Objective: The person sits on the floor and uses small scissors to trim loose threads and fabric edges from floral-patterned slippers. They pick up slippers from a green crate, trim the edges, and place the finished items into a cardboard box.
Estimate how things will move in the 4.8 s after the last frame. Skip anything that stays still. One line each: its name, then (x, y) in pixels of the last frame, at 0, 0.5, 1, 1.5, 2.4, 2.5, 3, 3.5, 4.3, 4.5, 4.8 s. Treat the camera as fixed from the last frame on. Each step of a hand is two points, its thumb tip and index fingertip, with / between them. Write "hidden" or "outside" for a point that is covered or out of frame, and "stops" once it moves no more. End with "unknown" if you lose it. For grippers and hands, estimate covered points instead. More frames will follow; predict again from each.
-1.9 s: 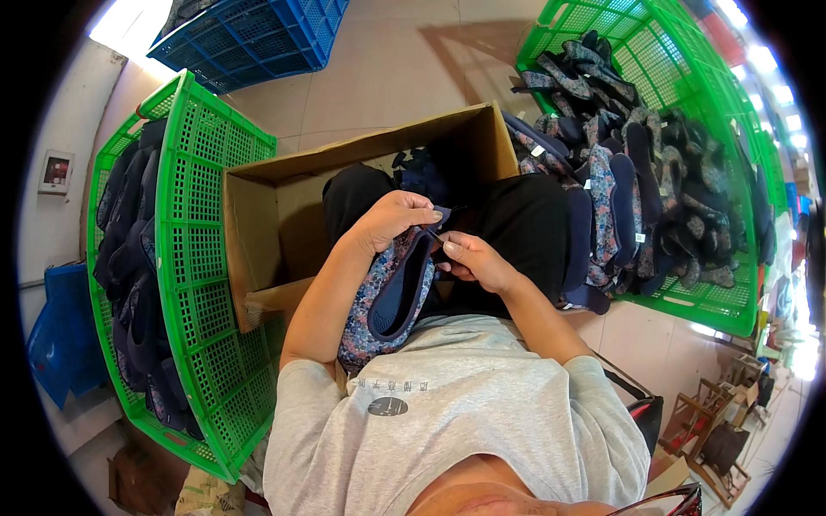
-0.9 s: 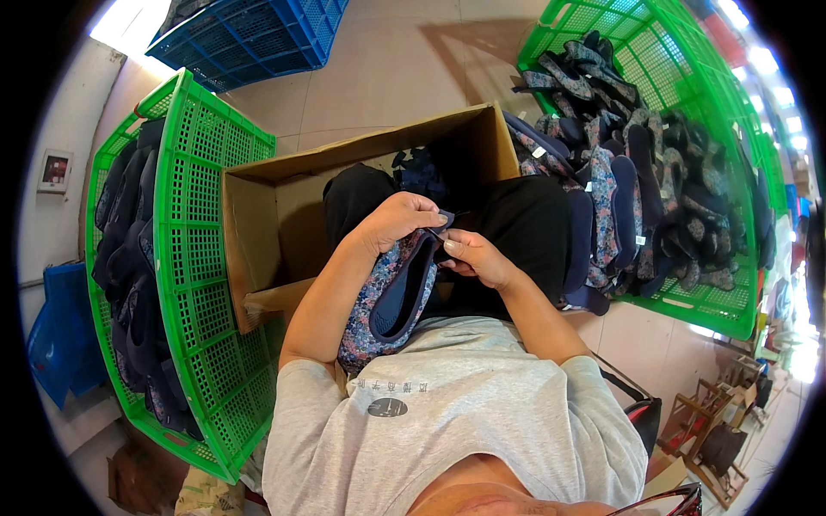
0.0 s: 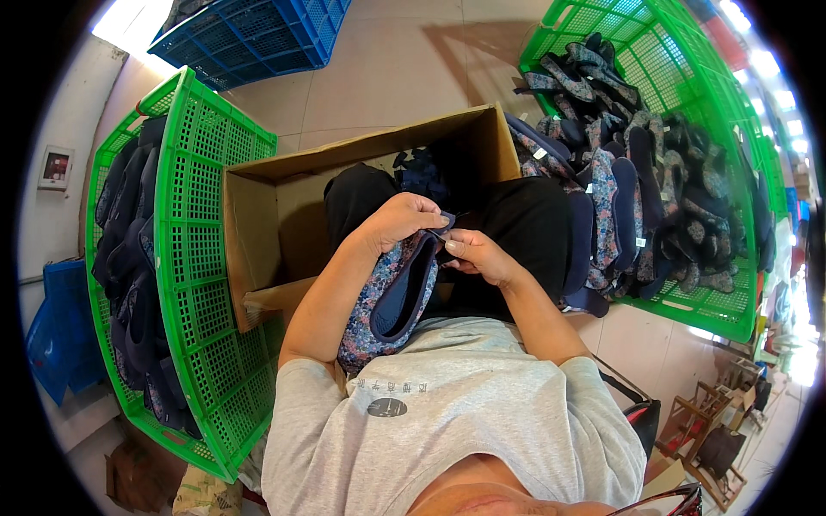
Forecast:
navy slipper with floral lining: (394, 294) (395, 296) (406, 301) (408, 300) (410, 296) (409, 296) (403, 303) (421, 292) (419, 288) stops
small black scissors: (444, 239) (460, 228) (451, 226) (440, 237) (452, 213) (463, 203) (439, 223) (451, 221) (471, 217) (469, 208) (480, 207)
left hand: (444, 219)/(440, 229) (424, 195)/(429, 191) (424, 257)/(412, 241) (416, 246)/(407, 246) (414, 243)/(404, 245) (412, 243)/(405, 242) (412, 239)/(418, 223) (415, 241)/(423, 235) (410, 245)/(414, 239) (407, 246)/(413, 239) (397, 246)/(399, 237)
right hand: (447, 241)/(437, 250) (465, 231)/(453, 240) (457, 227)/(443, 226) (440, 239)/(435, 240) (449, 213)/(446, 215) (461, 204)/(456, 205) (432, 230)/(433, 215) (459, 211)/(460, 216) (450, 220)/(444, 218) (449, 213)/(448, 217) (466, 207)/(460, 214)

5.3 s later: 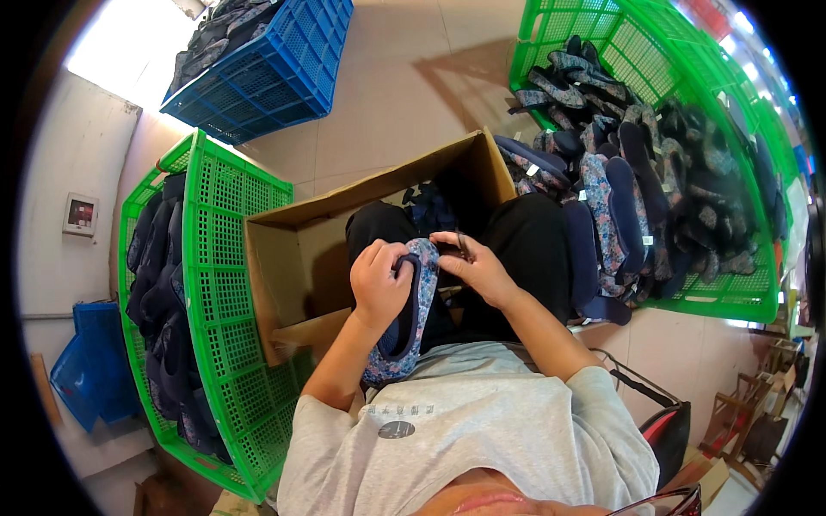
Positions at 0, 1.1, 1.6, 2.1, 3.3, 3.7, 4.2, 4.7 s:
navy slipper with floral lining: (408, 313) (418, 306) (414, 328) (412, 324) (396, 274) (396, 296) (400, 301) (405, 301)
small black scissors: (461, 246) (439, 225) (439, 261) (429, 268) (463, 256) (437, 242) (416, 250) (418, 249)
left hand: (401, 257)/(401, 252) (405, 251)/(408, 234) (399, 294)/(406, 279) (378, 290)/(411, 285) (405, 278)/(400, 268) (383, 258)/(373, 249) (394, 257)/(386, 251) (400, 256)/(392, 251)
right hand: (442, 262)/(435, 241) (446, 242)/(440, 231) (448, 285)/(437, 278) (417, 293)/(409, 290) (441, 265)/(440, 264) (437, 243)/(431, 234) (420, 259)/(423, 244) (422, 257)/(429, 246)

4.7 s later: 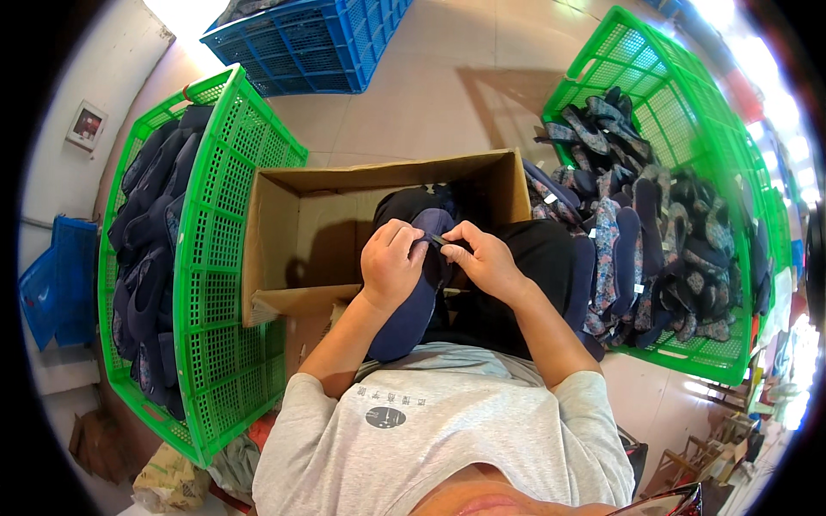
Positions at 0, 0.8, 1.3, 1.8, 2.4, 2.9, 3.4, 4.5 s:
navy slipper with floral lining: (418, 289) (415, 293) (407, 287) (400, 289) (389, 245) (399, 240) (405, 241) (406, 263)
small black scissors: (441, 243) (450, 255) (447, 260) (442, 275) (475, 274) (478, 274) (482, 277) (487, 257)
left hand: (422, 245)/(419, 237) (432, 249)/(441, 239) (406, 247)/(403, 240) (374, 266)/(367, 266) (339, 226)/(342, 224) (364, 233)/(367, 225) (409, 256)/(411, 257) (403, 263)/(397, 248)
right hand: (445, 251)/(451, 243) (434, 260)/(447, 243) (427, 269)/(446, 254) (423, 282)/(435, 274) (448, 288)/(451, 259) (454, 299)/(455, 262) (460, 286)/(455, 267) (467, 255)/(462, 262)

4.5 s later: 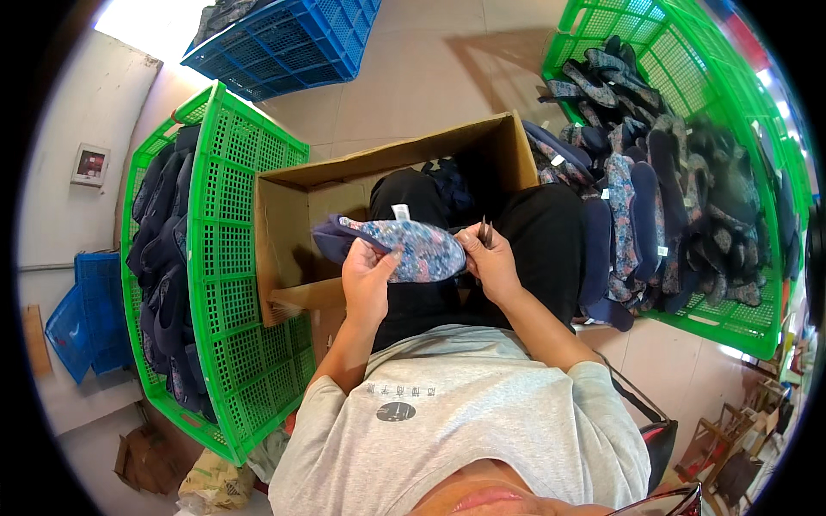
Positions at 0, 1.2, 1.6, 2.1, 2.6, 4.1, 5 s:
navy slipper with floral lining: (400, 249) (469, 193) (484, 227) (431, 244) (422, 238) (421, 293) (431, 296)
small black scissors: (485, 232) (559, 231) hidden hidden hidden (425, 225) (441, 224)
left hand: (396, 250)/(388, 234) (477, 205)/(470, 195) (467, 218)/(470, 211) (407, 252)/(402, 251) (395, 237)/(391, 245) (378, 281)/(370, 273) (410, 259)/(404, 261)
right hand: (463, 232)/(460, 240) (523, 235)/(528, 201) (505, 245)/(513, 224) (432, 285)/(435, 264) (410, 246)/(421, 234) (408, 229)/(407, 240) (423, 224)/(429, 239)

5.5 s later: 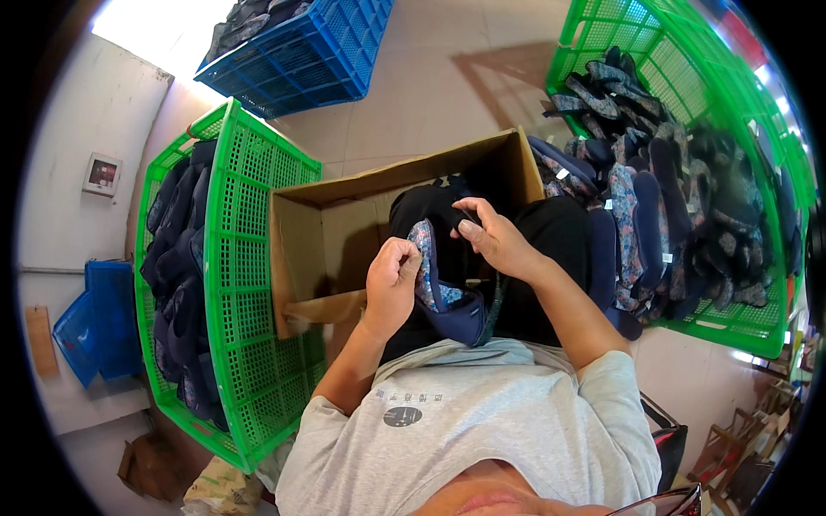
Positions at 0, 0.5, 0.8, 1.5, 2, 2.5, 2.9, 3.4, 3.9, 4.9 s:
navy slipper with floral lining: (441, 286) (442, 286) (443, 287) (445, 277) (448, 273) (435, 277) (436, 278) (476, 214) (496, 208) (445, 235)
small black scissors: (469, 217) (450, 255) (447, 257) (455, 247) (451, 237) (465, 263) (471, 276) (524, 233) hidden hidden
left hand: (420, 254)/(414, 261) (418, 253)/(414, 261) (422, 253)/(417, 260) (423, 241)/(418, 246) (429, 229)/(423, 230) (460, 183)/(456, 179) (468, 178)/(468, 174) (440, 224)/(456, 232) (484, 218)/(473, 219) (418, 232)/(409, 239)
right hand: (460, 225)/(459, 210) (452, 268)/(457, 252) (447, 267)/(454, 253) (457, 259)/(463, 244) (451, 248)/(459, 236) (445, 282)/(454, 254) (453, 289)/(456, 266) (498, 236)/(504, 216) (524, 250)/(531, 215) (427, 246)/(436, 243)

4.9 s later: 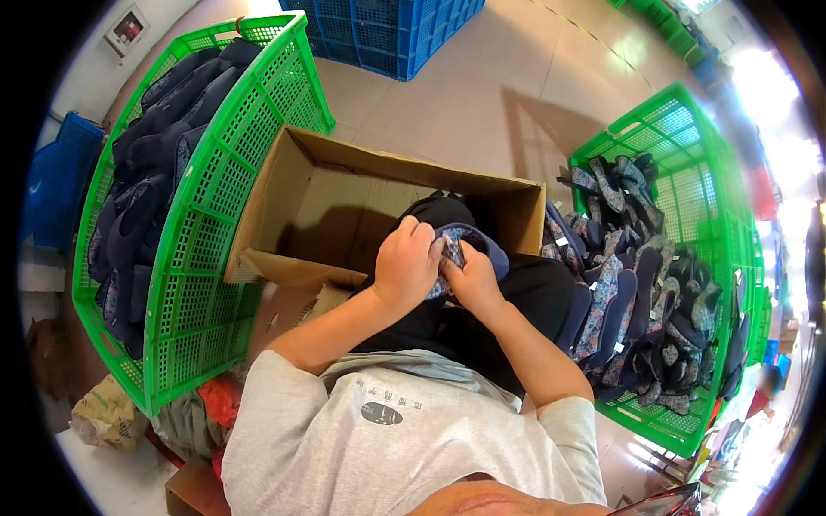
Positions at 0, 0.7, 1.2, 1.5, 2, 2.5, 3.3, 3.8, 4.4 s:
navy slipper with floral lining: (461, 255) (442, 254) (441, 250) (433, 245) (433, 237) (436, 237) (434, 246) (428, 241) (424, 243)
small black scissors: hidden (464, 236) (468, 237) (461, 237) (454, 244) (485, 262) (466, 260) (458, 253) (480, 279)
left hand: (438, 241)/(427, 244) (427, 292)/(408, 275) (423, 279)/(410, 270) (405, 265)/(397, 253) (396, 243)/(399, 231) (421, 253)/(422, 227) (424, 216)/(425, 208) (408, 206)/(405, 203) (386, 210)/(386, 182)
right hand: (438, 257)/(443, 257) (439, 240)/(437, 241) (444, 237)/(441, 239) (439, 234)/(434, 239) (431, 243)/(426, 249) (479, 257)/(474, 240) (461, 273)/(456, 246) (454, 265)/(450, 239) (457, 284)/(458, 268)

